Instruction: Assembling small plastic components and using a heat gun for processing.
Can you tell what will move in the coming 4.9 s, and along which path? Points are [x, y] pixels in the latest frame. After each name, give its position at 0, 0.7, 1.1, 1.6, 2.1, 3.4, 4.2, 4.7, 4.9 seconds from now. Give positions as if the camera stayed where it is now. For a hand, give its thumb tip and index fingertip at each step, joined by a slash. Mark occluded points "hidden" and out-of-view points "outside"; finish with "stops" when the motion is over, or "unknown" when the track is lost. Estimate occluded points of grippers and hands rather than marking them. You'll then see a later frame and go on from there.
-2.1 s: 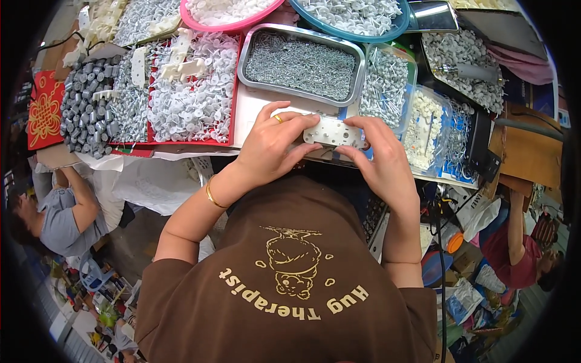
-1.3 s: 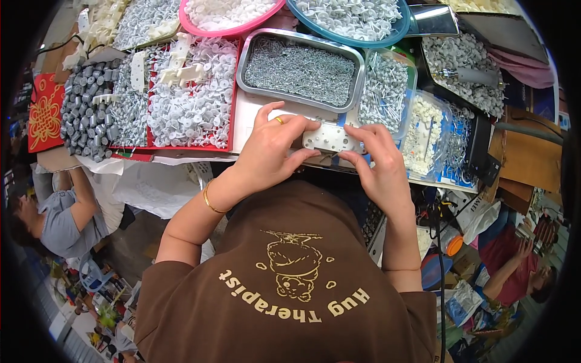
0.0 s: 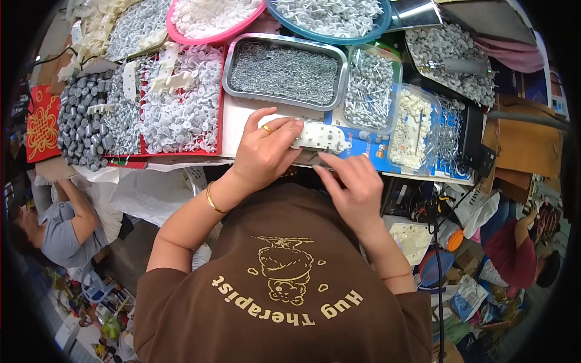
left hand: [294, 149]/[303, 128] [306, 149]/[296, 128] [293, 147]/[298, 127] [268, 78]/[265, 75] [273, 80]/[266, 80] [296, 131]/[291, 132] [288, 78]/[285, 78] [292, 150]/[297, 142] [277, 144]/[287, 136]
right hand: [321, 171]/[326, 153] [339, 156]/[345, 154] [414, 125]/[420, 123] [409, 124]/[412, 122] [344, 151]/[345, 145] [328, 128]/[327, 124] [325, 82]/[325, 75] [341, 130]/[344, 131] [347, 124]/[347, 124]

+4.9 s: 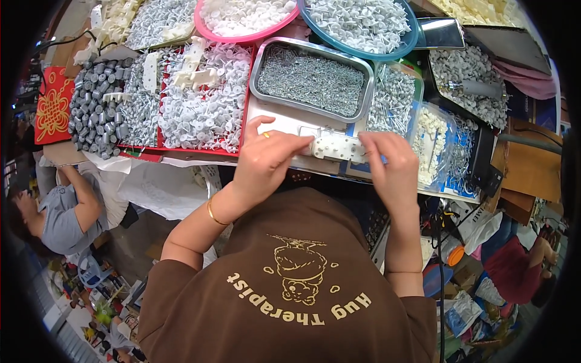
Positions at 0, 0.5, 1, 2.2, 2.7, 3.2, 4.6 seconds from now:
white perforated plastic housing: [337, 146] [348, 150] [346, 149] [345, 150] [359, 150] stops
gray electric screwdriver: [478, 89] [478, 89] [481, 80] [487, 160] [478, 188] [457, 183] [450, 146]
left hand: [301, 151]/[311, 144] [341, 167]/[339, 160] [334, 164]/[341, 152] [349, 140]/[342, 135] [360, 172]/[355, 162] [358, 165]/[364, 142] [354, 162]/[364, 139]
right hand: [370, 137]/[370, 137] [387, 75]/[387, 74] [466, 72]/[490, 76] [494, 147]/[455, 114] [455, 169]/[417, 132] [400, 157]/[398, 142] [406, 125]/[394, 124]

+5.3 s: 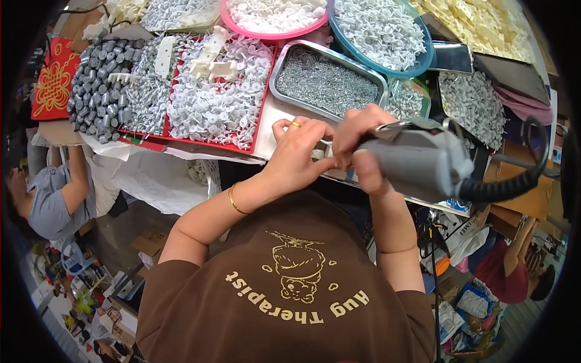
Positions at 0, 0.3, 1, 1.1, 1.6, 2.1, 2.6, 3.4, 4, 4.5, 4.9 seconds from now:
white perforated plastic housing: [330, 151] [334, 150] [344, 151] [350, 154] [193, 165] hidden hidden hidden hidden hidden hidden
gray electric screwdriver: [416, 163] [431, 180] [451, 172] [492, 161] [488, 115] stops
white perforated plastic housing: [214, 69] [214, 69] [214, 69] [214, 69] [214, 69] [218, 67] [345, 151] [352, 154] [350, 152] [354, 155] [346, 152]
thin bent metal rod: hidden hidden hidden hidden hidden hidden hidden [379, 155] [355, 170] [349, 170] [349, 170]
left hand: [334, 163]/[330, 139] [334, 163]/[334, 143] [328, 162]/[337, 137] [326, 164]/[341, 140] [175, 161]/[185, 141] [216, 76]/[219, 60] [330, 143]/[326, 136] [343, 160]/[348, 144] [342, 162]/[348, 147] [345, 164]/[353, 143] [227, 72]/[223, 70]
right hand: [325, 158]/[346, 141] [352, 172]/[357, 146] [417, 161]/[395, 128] [484, 126]/[465, 108] [490, 133]/[488, 130] [450, 157]/[456, 158] [462, 137]/[468, 129] [385, 152]/[379, 142] [356, 180]/[356, 175] [403, 115]/[411, 113] [404, 131]/[406, 114]

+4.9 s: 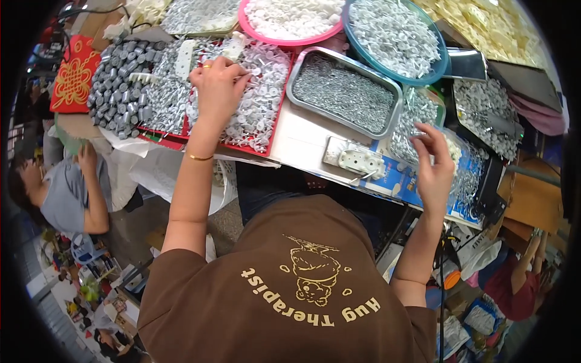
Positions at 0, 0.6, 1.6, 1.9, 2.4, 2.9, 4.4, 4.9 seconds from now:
small gray plastic gear: hidden hidden hidden [404, 94] [381, 146] hidden hidden hidden
left hand: [246, 77]/[242, 75] [349, 152]/[351, 144] [276, 23]/[274, 21] [274, 25]/[268, 23] [271, 21]/[266, 18] [343, 125]/[345, 122] [354, 156]/[351, 151] [362, 162]/[357, 155]
right hand: [418, 141]/[420, 124] [377, 162]/[380, 160] [422, 58]/[426, 65] [412, 101]/[411, 91] [381, 150]/[388, 146] [387, 142]/[391, 137] [323, 80]/[329, 73] [348, 96]/[353, 93]

